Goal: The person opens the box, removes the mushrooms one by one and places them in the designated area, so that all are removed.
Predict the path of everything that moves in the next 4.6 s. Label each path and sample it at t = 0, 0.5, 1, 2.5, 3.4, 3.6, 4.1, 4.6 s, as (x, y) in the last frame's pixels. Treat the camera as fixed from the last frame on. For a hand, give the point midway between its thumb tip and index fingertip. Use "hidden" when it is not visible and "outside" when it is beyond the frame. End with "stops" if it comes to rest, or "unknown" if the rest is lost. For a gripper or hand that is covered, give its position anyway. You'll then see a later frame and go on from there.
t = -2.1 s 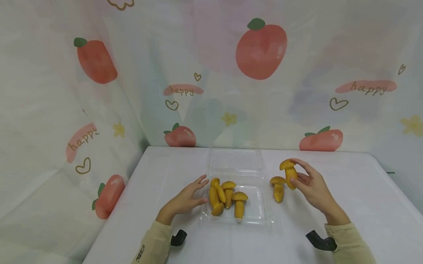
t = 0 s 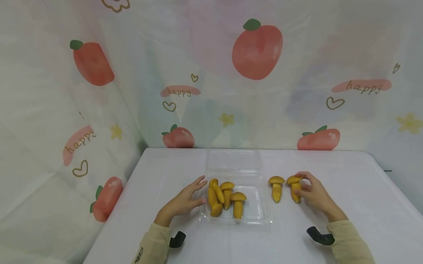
right hand: (300, 183) (302, 184) (301, 185) (293, 172) (252, 190) (250, 192) (248, 196) (247, 198)

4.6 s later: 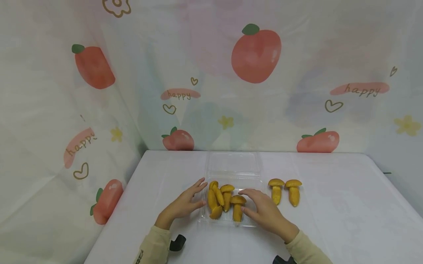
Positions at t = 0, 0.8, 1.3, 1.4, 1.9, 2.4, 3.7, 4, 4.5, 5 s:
yellow mushroom: (237, 208) (237, 208) (237, 208) (238, 208) (238, 207) (239, 207) (241, 205) (243, 203) (248, 197) (257, 193)
right hand: (247, 200) (243, 204) (243, 204) (243, 204) (245, 203) (244, 202) (248, 198) (251, 194) (257, 188) (265, 183)

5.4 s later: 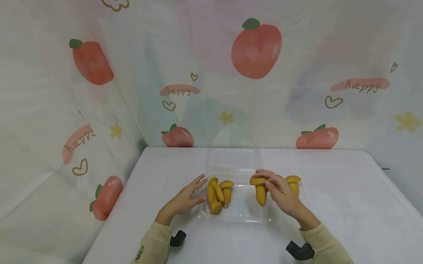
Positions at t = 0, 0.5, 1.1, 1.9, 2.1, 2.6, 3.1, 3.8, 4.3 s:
yellow mushroom: (260, 189) (267, 186) (281, 181) (298, 177) (301, 177) (312, 180) (313, 186) stops
right hand: (267, 179) (270, 178) (285, 175) (301, 171) (305, 171) (315, 174) (316, 179) stops

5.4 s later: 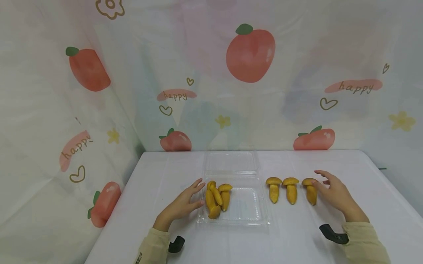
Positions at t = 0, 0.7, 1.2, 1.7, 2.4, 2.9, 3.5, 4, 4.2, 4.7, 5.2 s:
right hand: (319, 175) (309, 171) (295, 173) (280, 178) (258, 189) (236, 201) (232, 194) (230, 196) (231, 196) (232, 196) (234, 192)

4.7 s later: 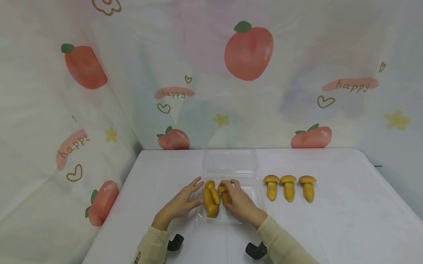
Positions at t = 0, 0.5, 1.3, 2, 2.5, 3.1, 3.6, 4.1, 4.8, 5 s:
yellow mushroom: (225, 194) (228, 191) (234, 188) (247, 188) (259, 187) (273, 184) (283, 180) (294, 177) (309, 175) (312, 176)
right hand: (230, 194) (232, 190) (238, 187) (250, 187) (262, 186) (277, 182) (286, 178) (298, 174) (312, 172) (316, 173)

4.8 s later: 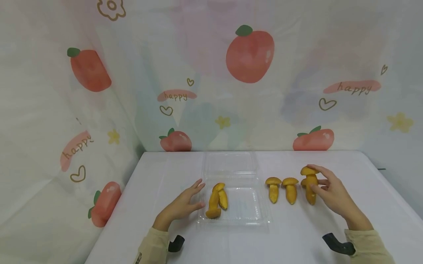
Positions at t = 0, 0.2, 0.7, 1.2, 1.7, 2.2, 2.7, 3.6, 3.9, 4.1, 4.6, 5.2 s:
yellow mushroom: (311, 177) (314, 178) (326, 181) (332, 187) (330, 190) stops
right hand: (314, 175) (318, 175) (328, 176) (337, 182) stops

